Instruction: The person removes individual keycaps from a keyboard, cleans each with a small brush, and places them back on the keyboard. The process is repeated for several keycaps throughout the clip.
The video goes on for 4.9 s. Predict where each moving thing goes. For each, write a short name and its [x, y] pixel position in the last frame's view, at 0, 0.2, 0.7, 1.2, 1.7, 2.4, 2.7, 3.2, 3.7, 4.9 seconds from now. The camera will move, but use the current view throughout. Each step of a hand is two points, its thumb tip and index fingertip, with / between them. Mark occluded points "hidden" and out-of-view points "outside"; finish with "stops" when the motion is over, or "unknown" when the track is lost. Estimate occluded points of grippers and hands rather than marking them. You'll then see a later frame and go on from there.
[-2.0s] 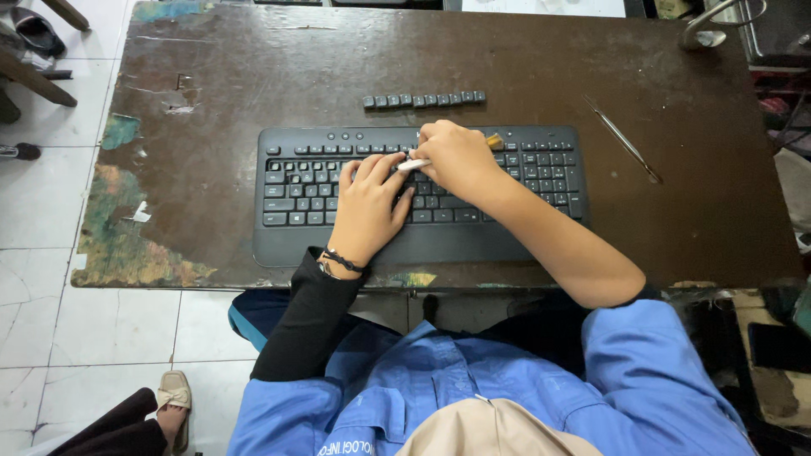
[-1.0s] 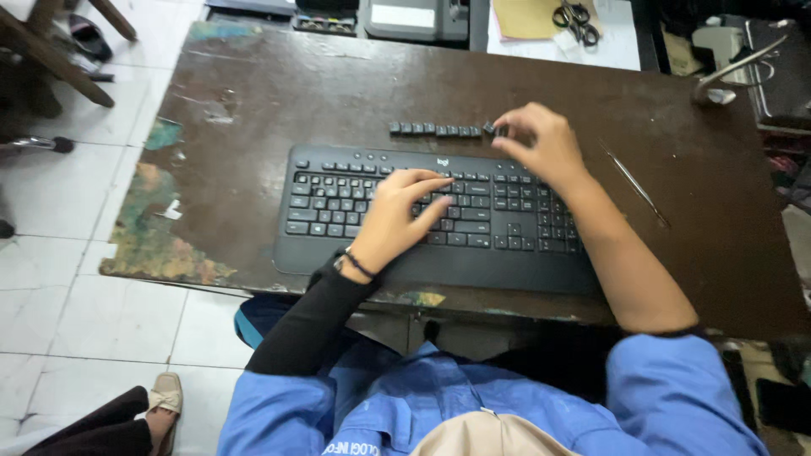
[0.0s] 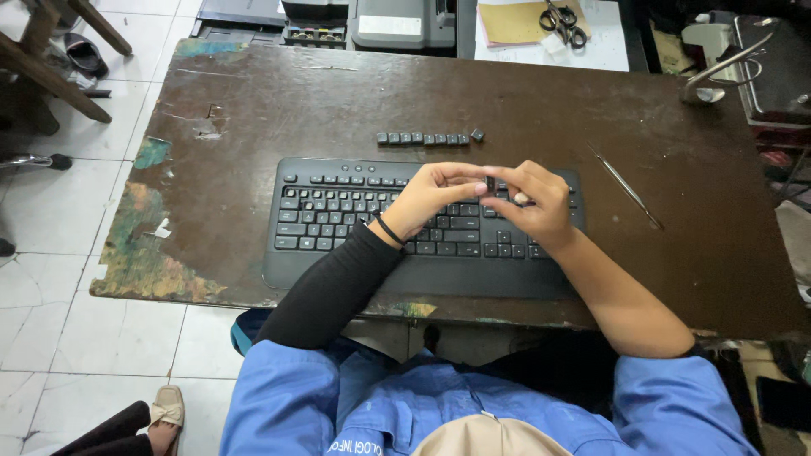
small white-handled brush: [522, 198] [552, 186] [552, 171] [558, 163] [553, 176] [549, 168] [548, 167] [549, 157] [543, 165] [548, 174]
black keycap: [490, 184] [487, 177] [488, 184] [488, 183] [484, 176] [483, 176] [481, 167] [476, 163] [472, 161] [483, 178]
left hand: [491, 190]/[496, 167] [486, 186]/[487, 162] [491, 199]/[489, 174] [489, 198]/[488, 172] [486, 188]/[484, 164] [485, 186]/[484, 161] [484, 178]/[482, 153] [478, 173]/[474, 149] [475, 169]/[470, 149] [486, 188]/[480, 165]
right hand: [481, 198]/[488, 170] [580, 164]/[528, 150] [580, 160]/[537, 170] [586, 149]/[544, 165] [583, 149]/[540, 181] [573, 144]/[536, 172] [571, 143]/[535, 165] [582, 139]/[538, 156] [570, 146]/[531, 167] [572, 145]/[534, 178]

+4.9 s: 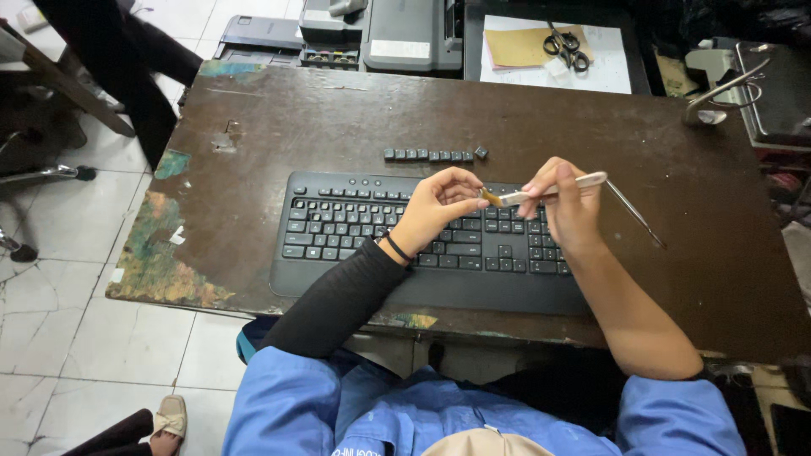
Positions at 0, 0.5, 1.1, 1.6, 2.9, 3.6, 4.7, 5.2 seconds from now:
small white-handled brush: [546, 191] [552, 179] [546, 181] [534, 188] [510, 219] [514, 191] [445, 182] [438, 189]
black keycap: [483, 194] [483, 184] [473, 174] [472, 185] [472, 180] [462, 190] [418, 195] [414, 195]
left hand: [486, 204]/[481, 182] [485, 191]/[489, 171] [468, 176]/[481, 155] [473, 189]/[489, 159] [468, 179]/[486, 157] [471, 199]/[463, 151] [411, 203]/[417, 188] [405, 203]/[411, 189]
right hand: [569, 164]/[533, 195] [573, 161]/[539, 179] [571, 172]/[535, 179] [547, 176]/[521, 185] [515, 226]/[498, 223] [489, 184]/[488, 181] [426, 202]/[421, 190] [420, 203]/[417, 185]

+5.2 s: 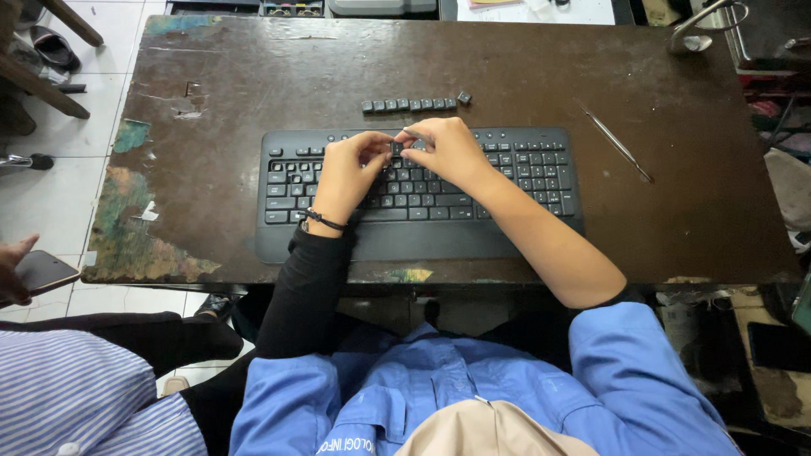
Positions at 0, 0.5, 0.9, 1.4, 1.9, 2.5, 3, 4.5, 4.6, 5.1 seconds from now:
small white-handled brush: [422, 139] [427, 132] [429, 131] [421, 147] [424, 149] [439, 157] [433, 167] [561, 120] [548, 119] [542, 134]
black keycap: [397, 148] [398, 143] [396, 144] [393, 156] [393, 155] [387, 165] hidden hidden hidden hidden
black keycap: [464, 98] [464, 98] [464, 98] [464, 98] [464, 98] [464, 98] [464, 98] [473, 151] stops
left hand: [389, 157]/[394, 141] [389, 151]/[392, 140] [387, 148]/[390, 139] [387, 156]/[390, 148] [387, 152]/[391, 145] [382, 178]/[385, 155] [388, 180]/[395, 163] [478, 149]/[480, 135] stops
right hand: [404, 156]/[399, 138] [407, 149]/[399, 134] [406, 150]/[399, 136] [403, 164]/[398, 154] [402, 160]/[402, 152] [406, 168]/[406, 160] [402, 176]/[414, 178] [617, 94]/[551, 107] [593, 91]/[534, 115] [557, 103]/[521, 147]

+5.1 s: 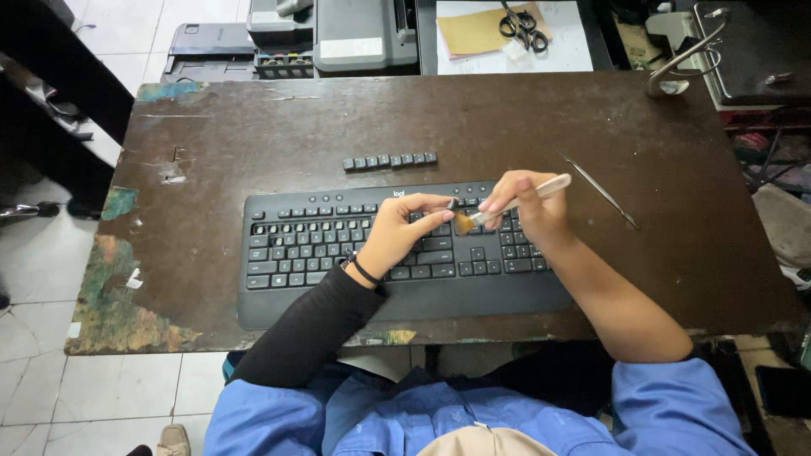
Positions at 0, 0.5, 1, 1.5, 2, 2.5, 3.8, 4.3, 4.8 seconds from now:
small white-handled brush: [512, 203] [506, 198] [514, 194] [509, 199] [511, 200] [507, 206] [513, 206] [508, 216] [497, 218]
right hand: [523, 175]/[493, 213] [520, 180]/[486, 204] [517, 172]/[491, 200] [521, 183]/[492, 208] [509, 177]/[490, 206] [510, 178]/[492, 212] [523, 194]/[499, 211] [502, 215]/[490, 220] [479, 216]/[485, 219]

